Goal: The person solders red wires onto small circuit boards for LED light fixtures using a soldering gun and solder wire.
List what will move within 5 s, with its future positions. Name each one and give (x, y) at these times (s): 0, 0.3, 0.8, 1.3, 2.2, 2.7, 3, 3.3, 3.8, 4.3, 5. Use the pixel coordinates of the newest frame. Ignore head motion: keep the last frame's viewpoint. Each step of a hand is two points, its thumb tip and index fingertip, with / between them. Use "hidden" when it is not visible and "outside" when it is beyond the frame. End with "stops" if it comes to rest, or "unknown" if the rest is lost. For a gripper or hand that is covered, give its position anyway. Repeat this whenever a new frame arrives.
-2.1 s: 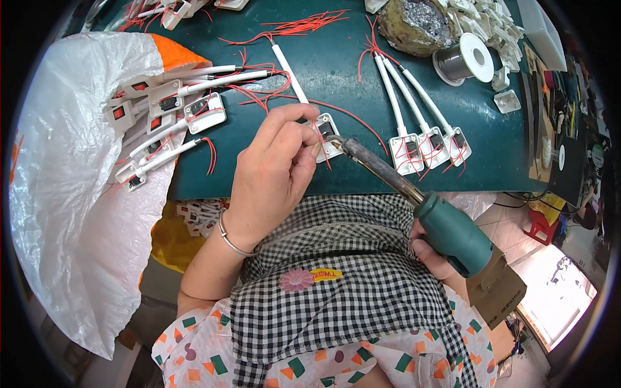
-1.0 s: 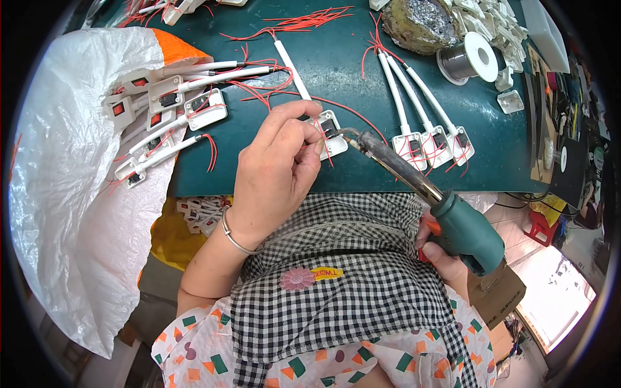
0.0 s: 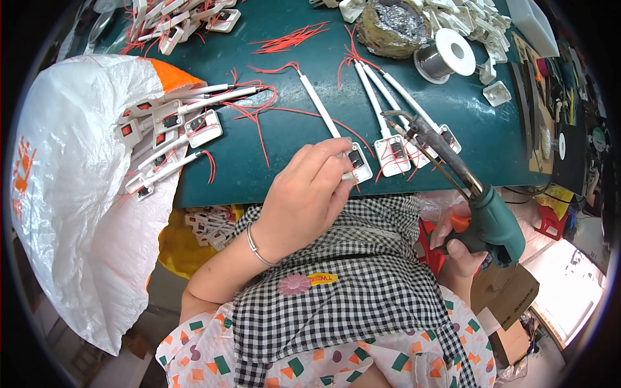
green soldering gun: (484, 199) (496, 203) (510, 203) (477, 196) (486, 197) (491, 199) (494, 201) (494, 199) (493, 200) (482, 189) (411, 158)
white switch housing with tube: (356, 163) (362, 177) (388, 152) stops
white switch housing with tube: (169, 117) (169, 117) (169, 117) (184, 92) (332, 173) (343, 167) (340, 168) (346, 166) (354, 165) (359, 163) (361, 172)
left hand: (349, 180)/(348, 166) (358, 201)/(370, 154) (329, 132)/(330, 113) (193, 101)/(186, 98) (346, 194)/(328, 151) (335, 183)/(345, 161) (322, 165)/(332, 160) (331, 169)/(341, 161) (333, 169)/(342, 160) (346, 182)/(355, 176) (350, 192)/(347, 178)
right hand: (448, 248)/(454, 197) (459, 248)/(469, 203) (472, 245)/(485, 200) (448, 237)/(464, 203) (453, 243)/(461, 197) unknown

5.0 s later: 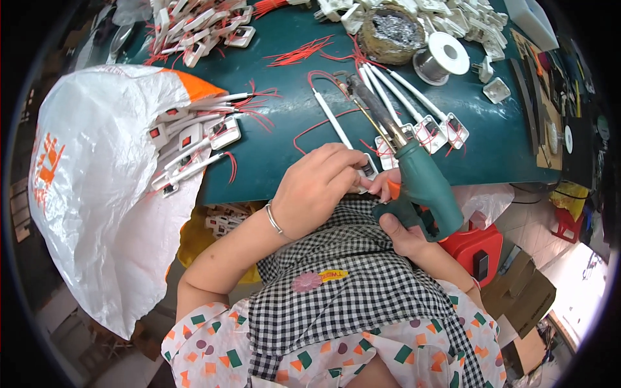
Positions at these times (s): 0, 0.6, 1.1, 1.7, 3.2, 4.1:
green soldering gun: (410, 154) (426, 167) (368, 177) (437, 180) (464, 231) (452, 233)
white switch housing with tube: (366, 170) (358, 177) (347, 182) (344, 177) (350, 179) (354, 179)
left hand: (358, 190)/(354, 177) (351, 180)/(348, 174) (347, 184)/(342, 177) (323, 197)/(333, 167) (339, 184)/(342, 170) (343, 183)/(337, 164)
right hand: (380, 225)/(384, 174) (369, 206)/(385, 176) (357, 202)/(371, 177) (384, 217)/(392, 192) (436, 276)/(443, 238) (431, 275)/(439, 246)

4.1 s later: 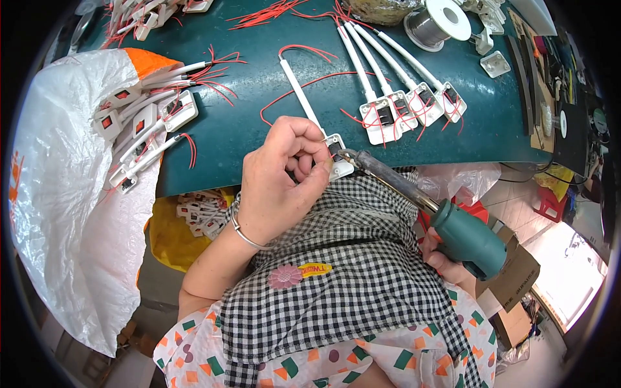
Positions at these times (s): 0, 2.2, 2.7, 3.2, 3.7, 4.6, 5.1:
green soldering gun: (445, 214) (459, 211) (466, 206) (469, 199) (463, 197) (441, 217) (440, 218)
short red wire: hidden hidden hidden hidden (262, 19) (328, 154) (329, 156)
left hand: (323, 161)/(315, 139) (325, 160)/(317, 140) (323, 159)/(318, 136) (281, 94)/(279, 81) (255, 23)/(249, 21) (321, 162)/(319, 161) (325, 167)/(323, 164)
right hand: (423, 261)/(430, 228) (428, 263)/(433, 218) (442, 257)/(446, 232) (442, 260)/(448, 206) (440, 247)/(445, 205) (426, 259)/(430, 228) (422, 261)/(427, 222)

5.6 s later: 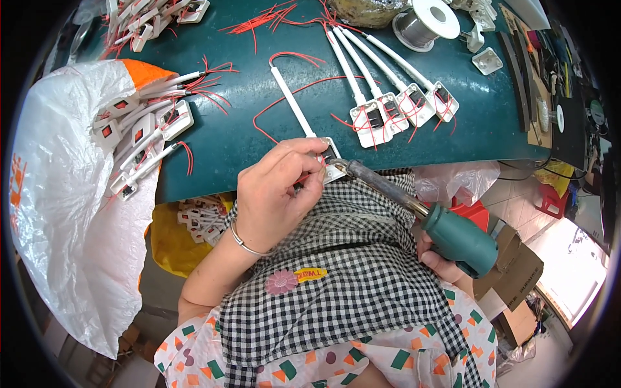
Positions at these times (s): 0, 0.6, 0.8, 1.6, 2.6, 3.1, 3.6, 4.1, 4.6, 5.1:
green soldering gun: (435, 218) (451, 218) (442, 218) (467, 209) (515, 198) (496, 180) (486, 178) (486, 191) (486, 194) (454, 201)
white switch housing with tube: (330, 160) (331, 159) (332, 160) hidden (388, 123) (370, 124) stops
white switch housing with tube: hidden hidden hidden hidden hidden (179, 85) (188, 133) (317, 155) (313, 147) (305, 141)
right hand: (417, 259)/(423, 223) (429, 262)/(431, 238) (422, 258)/(427, 228) (440, 260)/(442, 216) (477, 249)/(486, 200) (466, 229)/(474, 181) (458, 228)/(464, 182) (454, 245)/(457, 194) (454, 252)/(457, 198) (433, 261)/(434, 213)

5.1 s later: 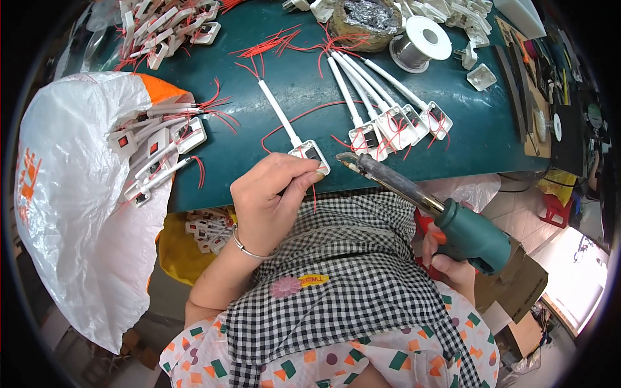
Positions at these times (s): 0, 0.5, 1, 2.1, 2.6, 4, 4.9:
green soldering gun: (449, 214) (436, 216) (432, 213) (436, 213) (450, 210) (469, 196) (431, 221)
white switch housing with tube: (310, 159) (317, 162) (320, 161) (323, 161) (323, 162) (306, 161) (318, 159)
left hand: (314, 173)/(313, 167) (305, 164)/(304, 161) (307, 165)/(303, 163) (309, 163)/(305, 161) (310, 164)/(307, 164) (293, 31)/(283, 30) (310, 169)/(307, 167)
right hand: (429, 271)/(430, 226) (417, 260)/(423, 250) (410, 256)/(416, 245) (410, 255)/(416, 237) (419, 257)/(422, 227) (438, 245)/(453, 208) (411, 263)/(418, 250)

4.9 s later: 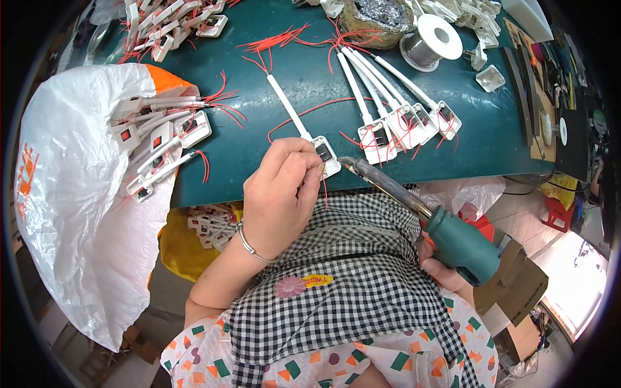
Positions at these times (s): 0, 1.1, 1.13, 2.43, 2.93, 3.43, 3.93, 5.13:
green soldering gun: (438, 221) (444, 220) (444, 219) (461, 211) (471, 205) (488, 207) (486, 200) (488, 201)
white switch housing with tube: (325, 156) (329, 157) (329, 157) (328, 157) (323, 164) (353, 146) stops
white switch housing with tube: hidden hidden hidden hidden hidden hidden (160, 155) (319, 172)
left hand: (317, 166)/(315, 164) (314, 165)/(317, 162) (315, 165)/(318, 162) (316, 165)/(317, 163) (328, 182)/(329, 144) (364, 179)/(365, 123) (168, 153)/(161, 144) (294, 157)/(311, 145)
right hand: (416, 264)/(423, 251) (417, 266)/(423, 243) (419, 268)/(424, 247) (434, 263)/(438, 217) (443, 255)/(448, 209) (455, 257)/(460, 208) (455, 246)/(464, 202) (453, 251)/(463, 203)

